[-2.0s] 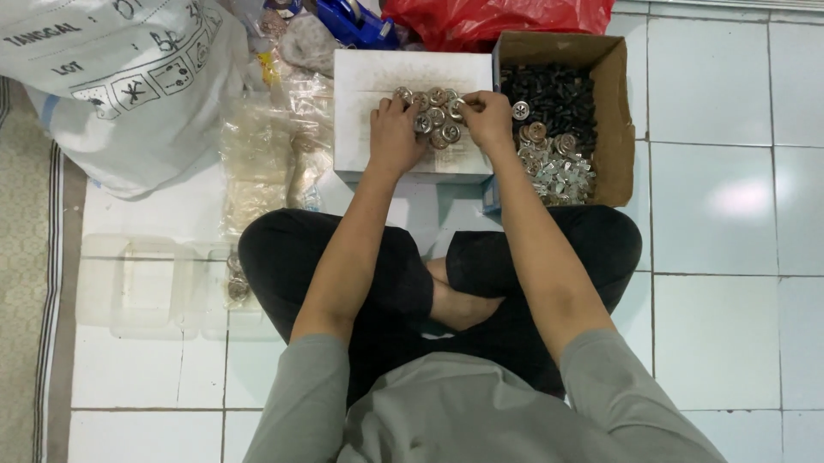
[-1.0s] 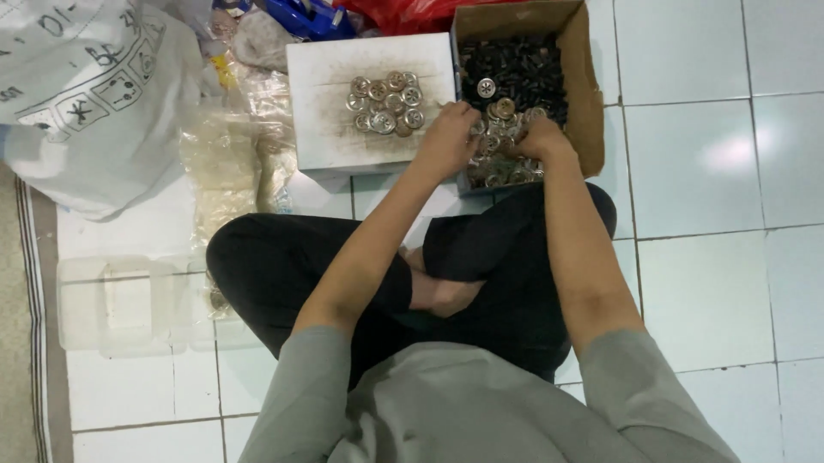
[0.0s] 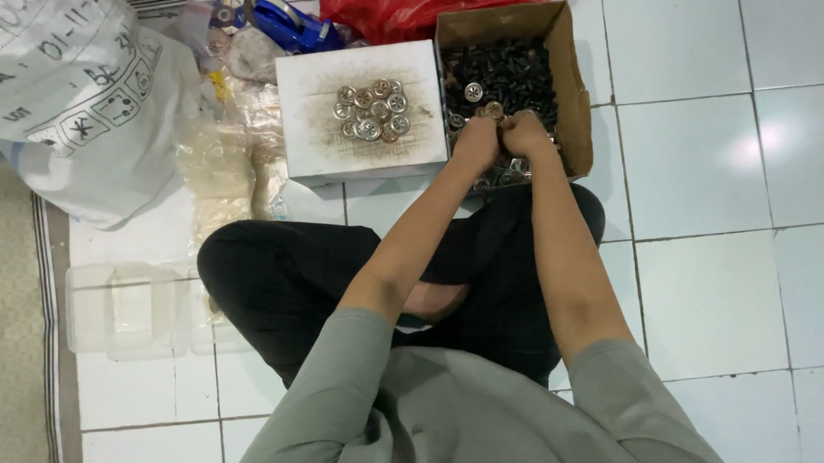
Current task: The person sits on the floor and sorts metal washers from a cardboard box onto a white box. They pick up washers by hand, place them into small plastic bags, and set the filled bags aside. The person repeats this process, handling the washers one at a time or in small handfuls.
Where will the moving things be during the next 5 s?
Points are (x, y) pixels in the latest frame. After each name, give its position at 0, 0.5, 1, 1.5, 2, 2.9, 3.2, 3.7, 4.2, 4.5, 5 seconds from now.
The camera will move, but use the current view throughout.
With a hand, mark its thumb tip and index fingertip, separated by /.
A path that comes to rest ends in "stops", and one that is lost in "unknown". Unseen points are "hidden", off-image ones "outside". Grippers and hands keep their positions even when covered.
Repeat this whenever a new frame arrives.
small clear plastic bag: hidden hidden hidden hidden (240, 118) (98, 176) (225, 137) (354, 175) (405, 214) (411, 215) (402, 196)
left hand: (488, 139)/(488, 143) (401, 106)/(400, 91) (364, 102)/(357, 82) (375, 107)/(360, 78) (271, 102)/(249, 94) (74, 191)/(77, 199) (201, 165)/(211, 153) (282, 184)/(260, 178) (406, 220)/(401, 202) (400, 209)/(405, 203) (376, 191)/(377, 199)
right hand: (505, 132)/(500, 132) (422, 100)/(429, 99) (413, 94)/(415, 74) (382, 113)/(395, 79) (398, 135)/(417, 97) (406, 136)/(425, 104) (367, 176)/(378, 128) (409, 174)/(417, 174) (406, 205)/(406, 202) (410, 207)/(409, 202) (424, 177)/(420, 184)

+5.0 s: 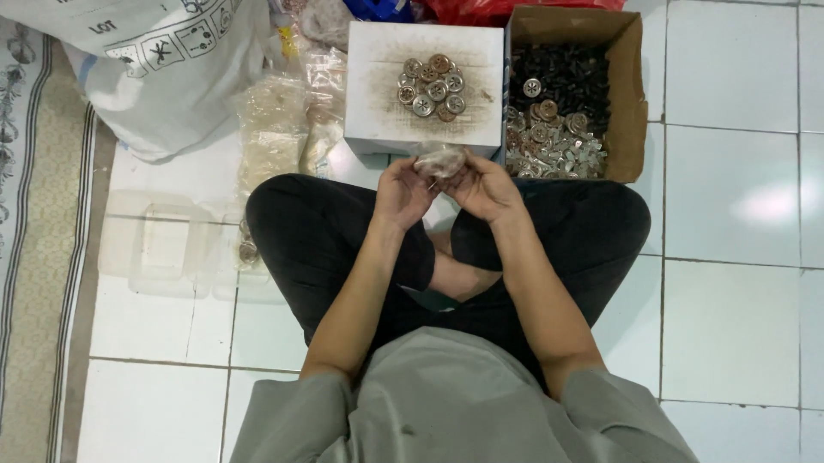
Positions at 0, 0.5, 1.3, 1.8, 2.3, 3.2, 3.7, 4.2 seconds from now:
small clear plastic bag: (440, 165) (446, 171) (439, 170) (430, 164) (438, 163) (400, 93) (396, 88) (392, 87)
left hand: (418, 154)/(418, 162) (441, 176)/(442, 166) (444, 175)/(427, 149) (420, 158)/(422, 158) (439, 171)/(429, 157) (382, 92)/(382, 84) (384, 92)/(377, 85) (377, 89)/(373, 78)
right hand: (464, 151)/(459, 156) (452, 168)/(458, 150) (453, 156)/(445, 150) (447, 167)/(442, 157) (442, 172)/(449, 144) (442, 74)/(445, 71) (419, 109)/(431, 73) (438, 101)/(434, 88)

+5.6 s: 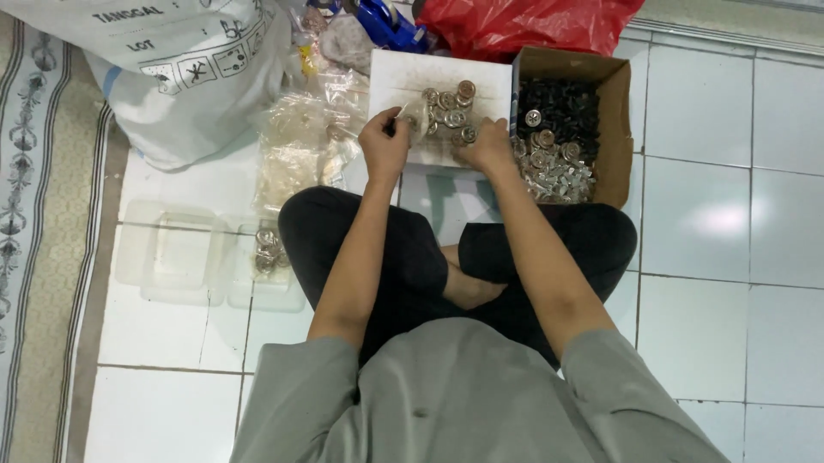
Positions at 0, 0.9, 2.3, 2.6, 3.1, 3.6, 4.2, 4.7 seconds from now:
bunch of round metal washers: (448, 113) (437, 110) (435, 107) (431, 113) (436, 116) (441, 123) (469, 112) (452, 123)
right hand: (455, 150)/(482, 128) (447, 125)/(448, 89) (447, 86)/(446, 71) (424, 142)/(432, 77) (432, 121)/(425, 112) (432, 117)/(430, 105) (410, 109)/(411, 99) (436, 156)/(469, 97)

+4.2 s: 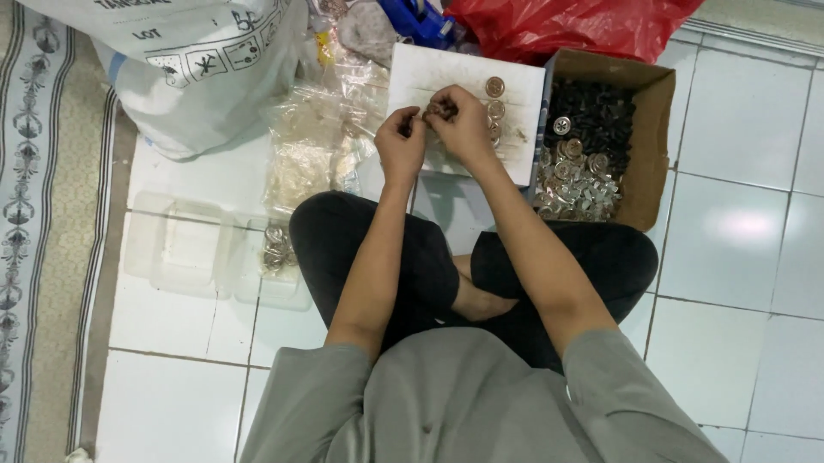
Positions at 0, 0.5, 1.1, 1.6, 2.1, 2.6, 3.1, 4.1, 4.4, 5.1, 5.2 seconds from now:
bunch of round metal washers: (494, 123) (475, 134) (466, 123) (449, 99) (434, 116) hidden hidden hidden hidden hidden hidden
copper-tinted metal washer: (494, 86) (494, 86) (494, 86) (494, 86) (494, 86) (494, 86) (494, 86) (493, 89) (498, 82) (435, 113) (430, 109)
right hand: (431, 115)/(433, 106) (455, 165)/(495, 102) (486, 133)/(481, 117) (447, 104)/(452, 88) (441, 122)/(430, 112) (463, 131)/(467, 116) (452, 120)/(449, 103) (481, 100)/(487, 94) (489, 91)/(496, 84) (435, 119)/(437, 111) (434, 119)/(433, 112)

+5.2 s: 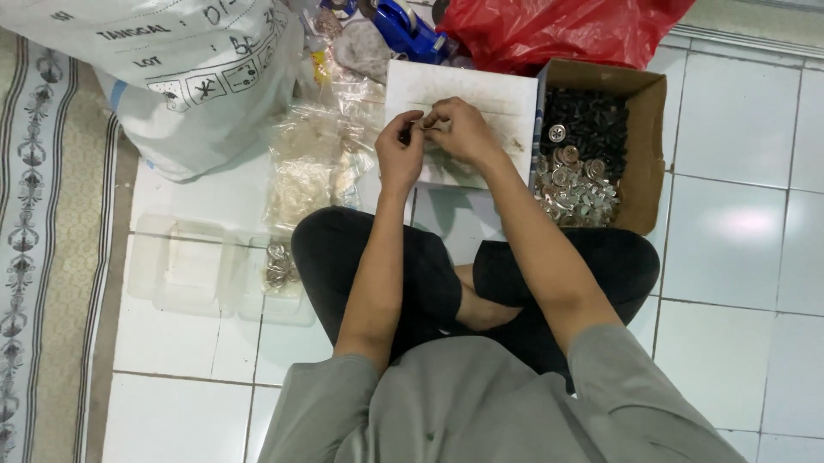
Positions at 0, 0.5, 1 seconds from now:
small clear plastic bag: (427, 134) (444, 137) (454, 131)
left hand: (416, 127)/(423, 113) (437, 140)/(433, 134) (455, 127)/(450, 120)
right hand: (427, 133)/(427, 125) (447, 140)/(448, 110) (460, 133)/(457, 129)

